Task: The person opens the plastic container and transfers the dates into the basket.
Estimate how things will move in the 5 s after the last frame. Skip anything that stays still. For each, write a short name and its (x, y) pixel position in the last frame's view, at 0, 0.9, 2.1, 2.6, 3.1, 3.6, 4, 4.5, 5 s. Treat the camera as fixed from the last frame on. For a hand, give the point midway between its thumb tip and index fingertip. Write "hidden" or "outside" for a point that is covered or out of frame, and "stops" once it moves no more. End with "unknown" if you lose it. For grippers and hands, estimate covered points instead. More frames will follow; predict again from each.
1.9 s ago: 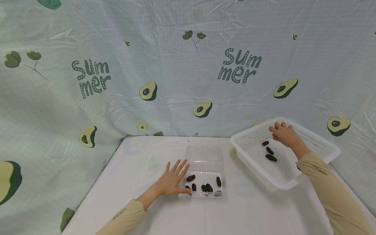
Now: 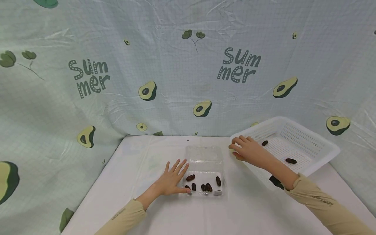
dark brown date: (190, 178) (190, 178) (192, 179) (192, 178) (204, 171) (218, 162) (231, 154) (254, 141) (267, 132)
right hand: (230, 151) (195, 179) (191, 183) (193, 182) (200, 179) (213, 169) (227, 159) (251, 144) (266, 133)

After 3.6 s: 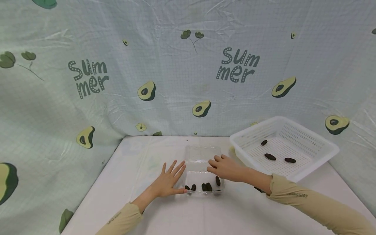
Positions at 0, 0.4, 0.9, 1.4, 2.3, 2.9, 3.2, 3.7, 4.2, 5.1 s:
dark brown date: (217, 162) (230, 154) (253, 141) (266, 131) (273, 130) (279, 156) stops
right hand: (212, 169) (227, 159) (250, 143) (265, 132) (272, 133) (271, 134) (272, 134) (266, 138) (252, 141) (214, 169)

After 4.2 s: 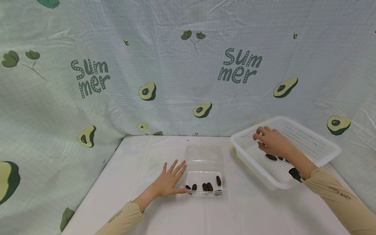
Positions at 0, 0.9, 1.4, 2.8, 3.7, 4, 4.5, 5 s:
dark brown date: (204, 187) (204, 187) (204, 187) (205, 186) (210, 177) (217, 172) (233, 162) (253, 150)
right hand: (254, 142) (215, 170) (203, 187) (202, 192) (209, 184) (214, 178) (229, 167) (248, 155)

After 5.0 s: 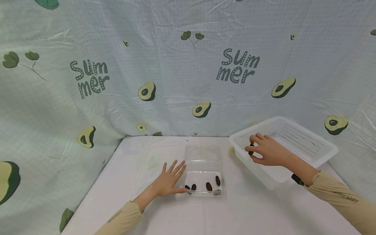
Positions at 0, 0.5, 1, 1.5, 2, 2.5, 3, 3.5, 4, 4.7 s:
dark brown date: (251, 149) (267, 139) (274, 131) (272, 132) (276, 150) stops
right hand: (246, 154) (261, 141) (270, 132) (269, 133) (268, 134) (269, 135) (263, 136) (251, 139) (232, 153) (209, 183)

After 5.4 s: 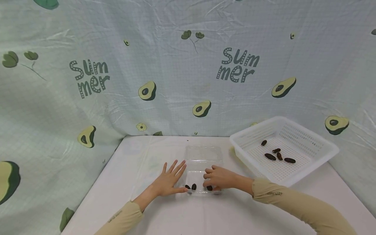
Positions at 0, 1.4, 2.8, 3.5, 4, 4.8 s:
dark brown date: (209, 187) (210, 186) (241, 150) (268, 129) (273, 129) (272, 135)
right hand: (206, 190) (206, 188) (237, 154) (263, 130) (268, 130) (267, 134)

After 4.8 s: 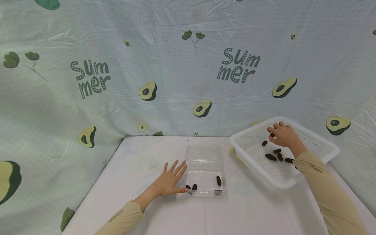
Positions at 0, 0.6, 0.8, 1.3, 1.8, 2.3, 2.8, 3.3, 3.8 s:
right hand: (268, 134) (268, 135) (267, 136) (260, 138) (242, 144) (217, 163) (199, 185) (194, 190) (195, 190)

